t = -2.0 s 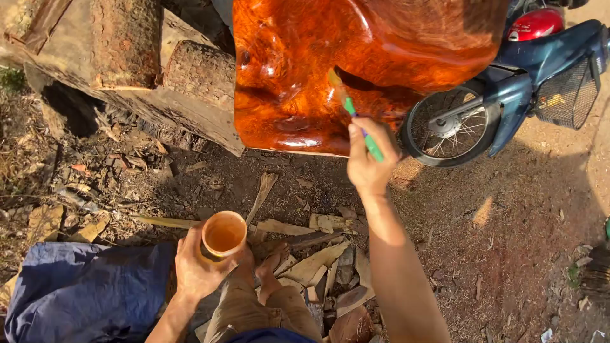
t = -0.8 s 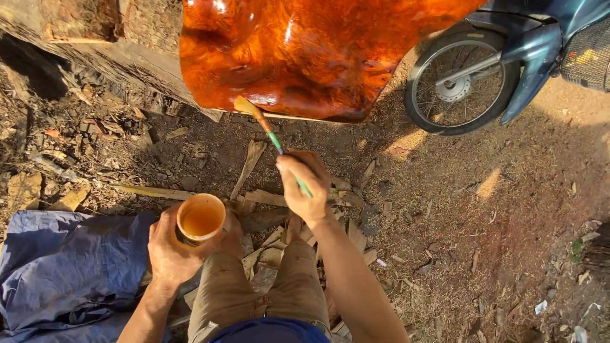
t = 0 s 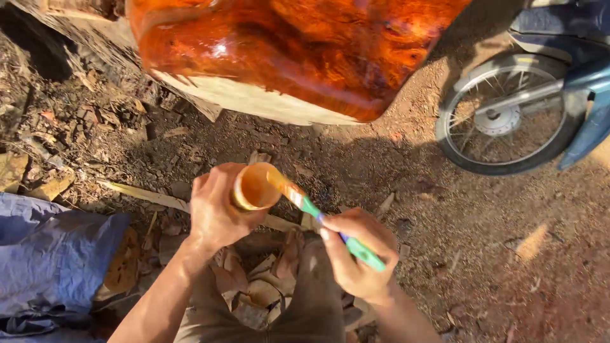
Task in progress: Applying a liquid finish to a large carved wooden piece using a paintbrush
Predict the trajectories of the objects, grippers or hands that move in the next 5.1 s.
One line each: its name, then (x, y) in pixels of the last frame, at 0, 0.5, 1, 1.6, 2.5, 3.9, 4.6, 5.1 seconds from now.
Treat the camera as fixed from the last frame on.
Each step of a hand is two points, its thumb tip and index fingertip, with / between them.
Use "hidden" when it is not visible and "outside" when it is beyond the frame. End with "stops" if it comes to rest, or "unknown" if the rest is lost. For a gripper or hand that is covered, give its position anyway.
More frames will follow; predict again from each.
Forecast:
paintbrush with green and blue handle: (320, 216) (287, 164) (308, 171) (224, 158) (370, 187) (381, 177) (355, 174) (331, 157)
plastic cup with yellow label: (255, 189) (243, 135) (140, 121) (138, 129) (215, 135) (169, 124) (214, 139) (243, 150)
left hand: (264, 203)/(243, 171) (248, 156)/(221, 118) (168, 136)/(122, 120) (163, 147)/(124, 114) (221, 157)/(202, 117) (190, 140)/(147, 105) (221, 156)/(199, 122) (253, 166)/(231, 136)
right hand: (324, 230)/(325, 222) (277, 166)/(274, 157) (309, 170)/(311, 170) (229, 160)/(219, 164) (373, 201)/(379, 193) (384, 185)/(387, 180) (357, 182)/(346, 184) (330, 162)/(325, 166)

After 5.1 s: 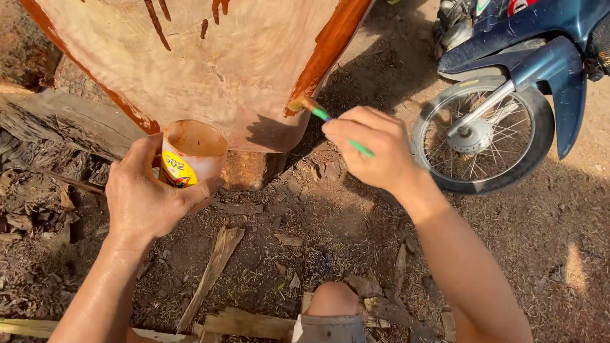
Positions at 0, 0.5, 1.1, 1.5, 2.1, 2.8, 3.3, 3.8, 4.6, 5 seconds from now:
paintbrush with green and blue handle: (329, 121) (305, 131) (255, 109) outside (338, 28) outside (216, 134) (211, 54) (167, 81) (157, 183)
plastic cup with yellow label: (193, 157) (224, 160) (230, 119) (85, 77) (49, 119) (66, 155) (87, 165) (70, 171) (102, 183) (140, 192)
left hand: (212, 180)/(172, 140) (242, 186)/(204, 145) (247, 150)/(211, 104) (111, 103)/(53, 68) (87, 137)/(29, 119) (99, 168)/(51, 159) (120, 183)/(69, 159) (105, 190)/(51, 167) (126, 206)/(77, 165) (155, 211)/(123, 173)
right hand: (328, 133)/(324, 136) (305, 162)/(301, 157) (250, 107)/(242, 106) outside (355, 26)/(355, 18) outside (224, 148)/(221, 148) (239, 104)/(219, 83) (189, 121)/(180, 112) (164, 172)/(152, 175)

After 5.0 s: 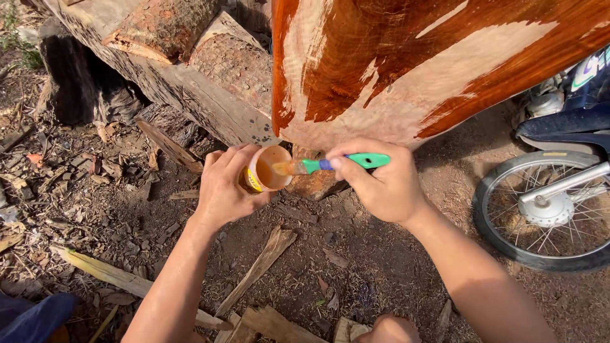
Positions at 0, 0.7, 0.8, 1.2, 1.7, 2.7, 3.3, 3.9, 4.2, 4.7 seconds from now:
paintbrush with green and blue handle: (326, 165) outside outside outside (299, 112) (390, 65) (364, 120) (381, 134) (435, 69) (328, 90)
plastic cup with yellow label: (268, 171) (249, 64) (227, 75) (188, 110) (181, 113) (196, 120) (198, 124) (216, 129) (219, 130) (209, 130)
left hand: (273, 191)/(262, 150) (261, 89)/(233, 61) (247, 97)/(205, 55) (210, 126)/(169, 95) (206, 131)/(161, 98) (217, 136)/(182, 107) (220, 137)/(192, 120) (237, 141)/(212, 121) (237, 140)/(207, 115) (226, 139)/(201, 123)
right hand: (336, 157)/(325, 157) outside/(571, 5) outside outside (303, 133)/(295, 134) (405, 84)/(392, 84) (371, 138)/(368, 138) (375, 159)/(374, 150) (442, 96)/(443, 94) (338, 111)/(326, 110)

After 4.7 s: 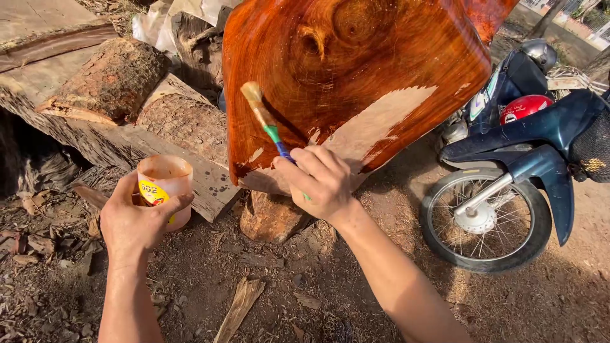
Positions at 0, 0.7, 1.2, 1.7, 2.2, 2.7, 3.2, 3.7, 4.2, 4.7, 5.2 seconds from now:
paintbrush with green and blue handle: (278, 143) (305, 90) (508, 154) (477, 152) (364, 223) (381, 171) (425, 155) (391, 161) (460, 118) (317, 218) (346, 167)
plastic cup with yellow label: (165, 189) (164, 192) (176, 192) (199, 200) (273, 223) (344, 175) (287, 167) (192, 184) (189, 187) (183, 184) (191, 183)
left hand: (184, 196)/(156, 183) (185, 200)/(149, 177) (193, 201)/(168, 186) (213, 212)/(191, 188) (282, 246)/(261, 210) (348, 197)/(332, 162) (303, 187)/(269, 171) (214, 197)/(172, 187) (211, 201)/(170, 181) (206, 198)/(165, 188) (212, 196)/(176, 183)
right hand: (289, 160)/(279, 160) (303, 116)/(298, 114) (494, 177)/(498, 174) (483, 175)/(476, 177) (373, 238)/(359, 237) (392, 172)/(379, 166) (426, 159)/(425, 157) (386, 185)/(384, 181) (467, 127)/(469, 120) (326, 228)/(315, 229) (353, 175)/(348, 173)

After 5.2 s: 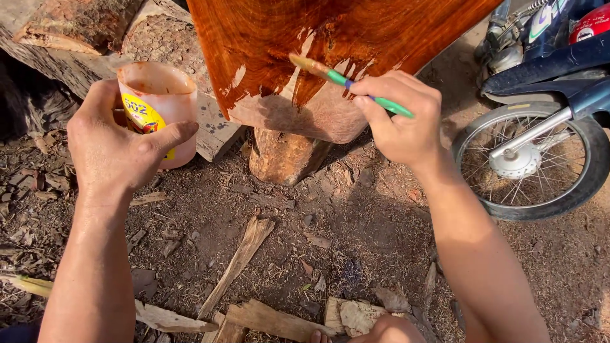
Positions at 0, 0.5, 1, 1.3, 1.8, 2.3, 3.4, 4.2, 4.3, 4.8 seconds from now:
paintbrush with green and blue handle: (349, 84) (397, 53) (444, 86) (456, 99) (432, 122) (381, 145) (369, 172) (292, 172) (309, 164) (295, 169)
plastic cup with yellow label: (158, 110) (159, 112) (163, 114) (167, 118) (179, 122) (226, 138) (257, 192) (236, 182) (236, 178) (275, 182)
left hand: (186, 125)/(141, 109) (185, 127)/(142, 103) (189, 129)/(140, 120) (195, 133)/(146, 122) (206, 137)/(180, 101) (246, 153)/(208, 143) (268, 214)/(247, 188) (244, 198)/(233, 175) (243, 197)/(229, 170) (278, 198)/(270, 168)
right hand: (358, 96)/(351, 93) (405, 69)/(408, 65) (457, 109)/(456, 110) (467, 118)/(464, 120) (442, 133)/(438, 135) (379, 164)/(379, 160) (370, 185)/(372, 182) (292, 190)/(289, 185) (312, 181)/(304, 181) (299, 172)/(289, 170)

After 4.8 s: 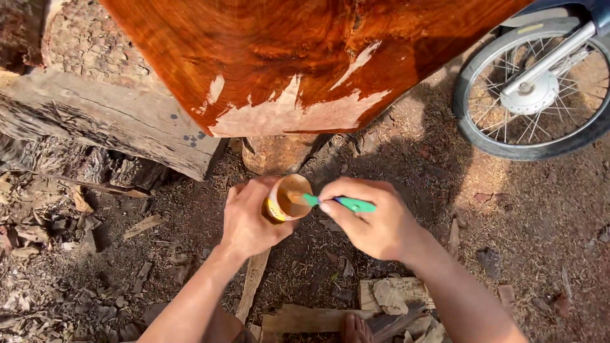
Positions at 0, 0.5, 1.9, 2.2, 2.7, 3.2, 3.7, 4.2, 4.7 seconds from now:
paintbrush with green and blue handle: (322, 201) (429, 97) (338, 162) (359, 182) (402, 151) (427, 140) (377, 168) (369, 174) (328, 164)
plastic cup with yellow label: (288, 199) (282, 134) (196, 166) (194, 168) (190, 169) (202, 169) (187, 170) (179, 169) (151, 176)
left hand: (296, 217)/(279, 184) (301, 157)/(261, 118) (219, 178)/(182, 168) (216, 181)/(174, 153) (213, 180)/(176, 163) (224, 180)/(186, 158) (216, 178)/(177, 161) (201, 182)/(163, 169) (178, 183)/(133, 182)
right hand: (328, 204)/(314, 204) (451, 123)/(446, 118) (343, 181)/(341, 175) (362, 196)/(363, 197) (400, 170)/(397, 171) (427, 163)/(425, 159) (377, 185)/(374, 183) (367, 194)/(367, 188) (331, 182)/(329, 178)

